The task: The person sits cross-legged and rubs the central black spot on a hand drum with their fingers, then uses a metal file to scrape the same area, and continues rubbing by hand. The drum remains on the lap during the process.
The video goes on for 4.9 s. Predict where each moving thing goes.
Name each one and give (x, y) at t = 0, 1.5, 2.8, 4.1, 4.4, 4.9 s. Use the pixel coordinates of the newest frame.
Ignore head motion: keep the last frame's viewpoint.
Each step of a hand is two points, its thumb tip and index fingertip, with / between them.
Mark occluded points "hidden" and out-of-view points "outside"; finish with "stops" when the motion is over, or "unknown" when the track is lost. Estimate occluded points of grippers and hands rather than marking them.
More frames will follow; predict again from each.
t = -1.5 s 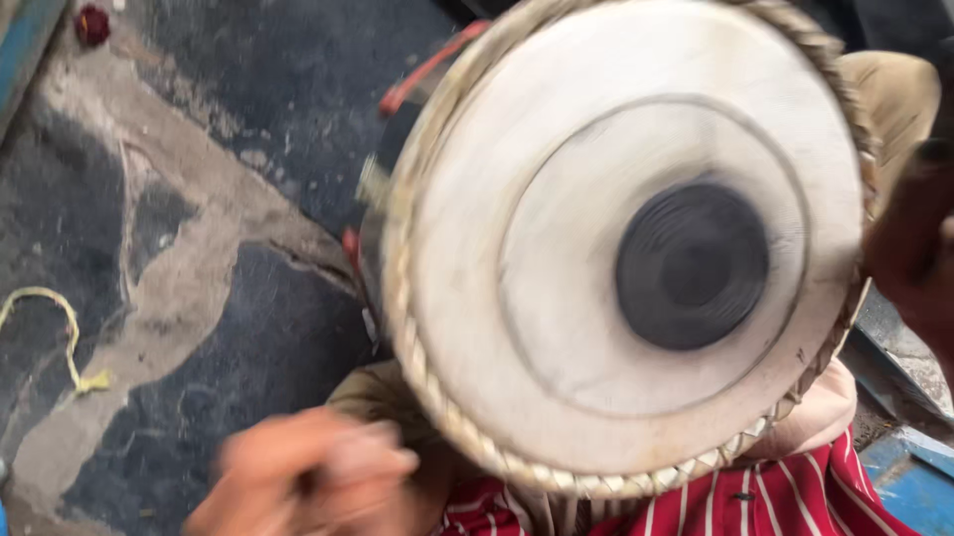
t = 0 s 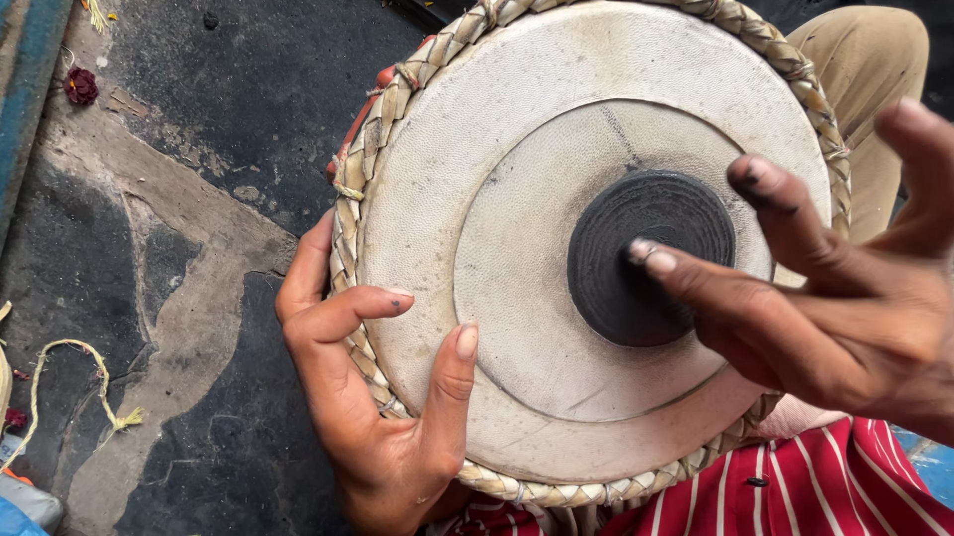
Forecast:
hand drum with black spot: (590, 246) (626, 297) (580, 236) (575, 239) (593, 251) (593, 251)
left hand: (464, 330)/(392, 305) (488, 452)/(385, 330) (503, 456)/(428, 382) (372, 348)/(309, 295) (395, 382)/(337, 360) (434, 450)/(377, 450)
right hand: (722, 297)/(675, 263) (866, 446)/(943, 360) (792, 195)/(926, 176) (883, 181)/outside (843, 221)/(894, 192) (895, 209)/(923, 202)

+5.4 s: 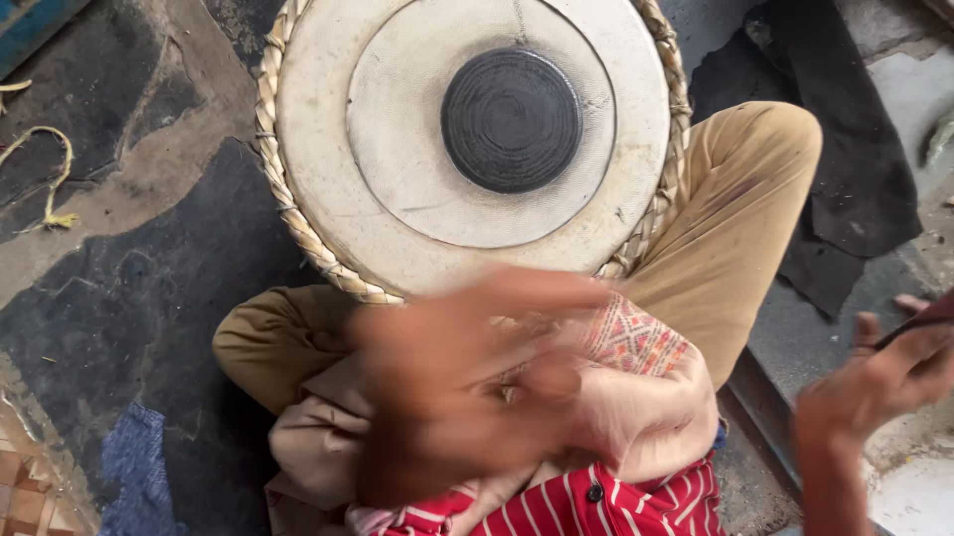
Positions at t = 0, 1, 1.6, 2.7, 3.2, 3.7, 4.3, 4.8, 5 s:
thin flexible metal file: (917, 325) hidden hidden (675, 158) (714, 65) hidden (433, 183) (480, 137) (530, 106)
left hand: (562, 294)/(526, 187) (762, 371)/(724, 359) (748, 389)/(718, 385) (763, 421)/(744, 375) (764, 405)/(750, 366) (709, 465)/(710, 444) (464, 357)/(443, 355) (471, 319)/(451, 301) (486, 299)/(461, 272)
right hand: (920, 328)/(890, 306) (891, 401)/(876, 357) (792, 401)/(830, 331) (769, 392)/(775, 348) (830, 350)/(825, 322) (813, 179)/(829, 176) (769, 245)/(808, 206) (815, 217)/(811, 212) (801, 194)/(814, 186)

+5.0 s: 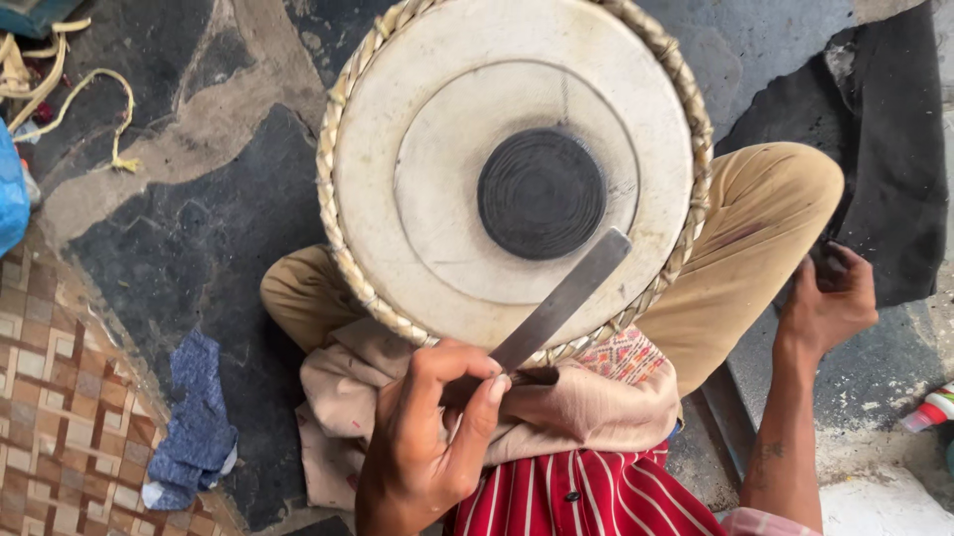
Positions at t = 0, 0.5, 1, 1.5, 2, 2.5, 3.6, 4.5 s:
thin flexible metal file: (540, 325) (535, 309) (527, 264) (573, 273) (531, 162) (539, 178) (543, 178) (542, 188)
left hand: (495, 384)/(478, 365) (483, 370)/(463, 342) (495, 316)/(488, 262) (519, 305)/(533, 246) (442, 217)/(451, 179) (453, 239)/(471, 189) (462, 247)/(474, 192) (458, 253)/(472, 202)
right hand: (812, 252)/(827, 246) (887, 230)/(844, 244) (855, 196)/(856, 149) (661, 253)/(642, 239) (681, 200)/(677, 172) (670, 229)/(672, 195) (659, 233)/(661, 202) (659, 233)/(658, 202)

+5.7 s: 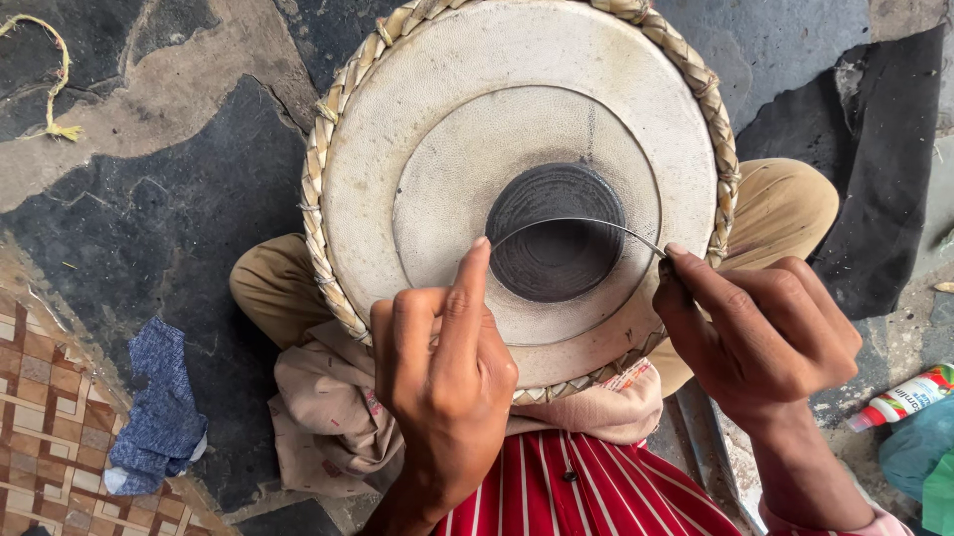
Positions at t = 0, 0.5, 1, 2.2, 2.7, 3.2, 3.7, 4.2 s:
thin flexible metal file: (559, 219) (561, 239) (560, 251) (785, 286) (786, 256) (783, 259) (216, 224) (205, 232)
left hand: (460, 297)/(484, 246) (459, 313)/(485, 267) (457, 321)/(482, 279) (639, 393)/(630, 356) (646, 395)/(637, 359) (623, 406)/(617, 365) (354, 405)/(331, 365) (280, 328)/(270, 314)
right hand: (674, 275)/(682, 255) (672, 293)/(682, 269) (672, 298)/(679, 275) (698, 364)/(670, 349) (736, 310)/(695, 289) outside/(945, 265) (858, 214)/(876, 195) (866, 218)/(868, 209)

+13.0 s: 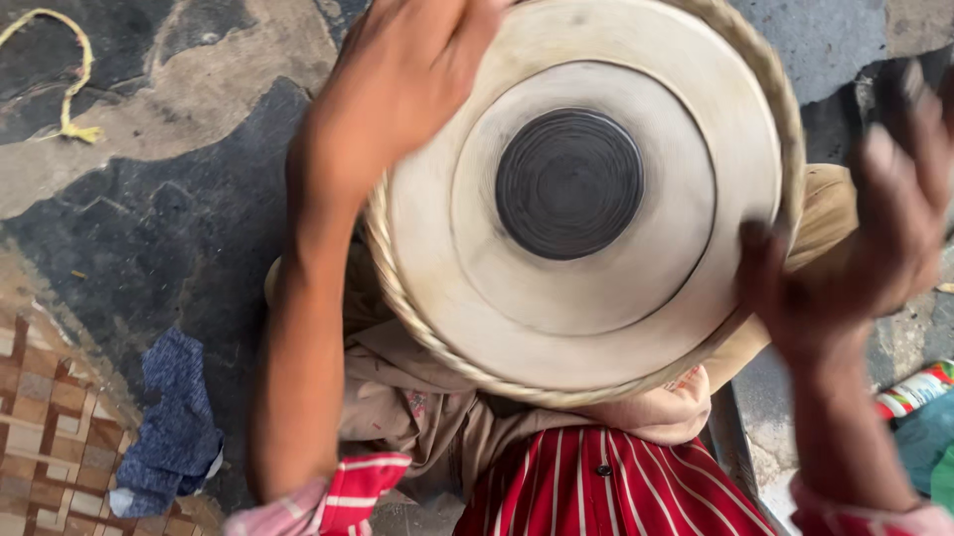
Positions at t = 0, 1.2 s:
left hand: (470, 9)/(468, 14) outside
right hand: (757, 200)/(841, 130) (590, 313)/(566, 209)

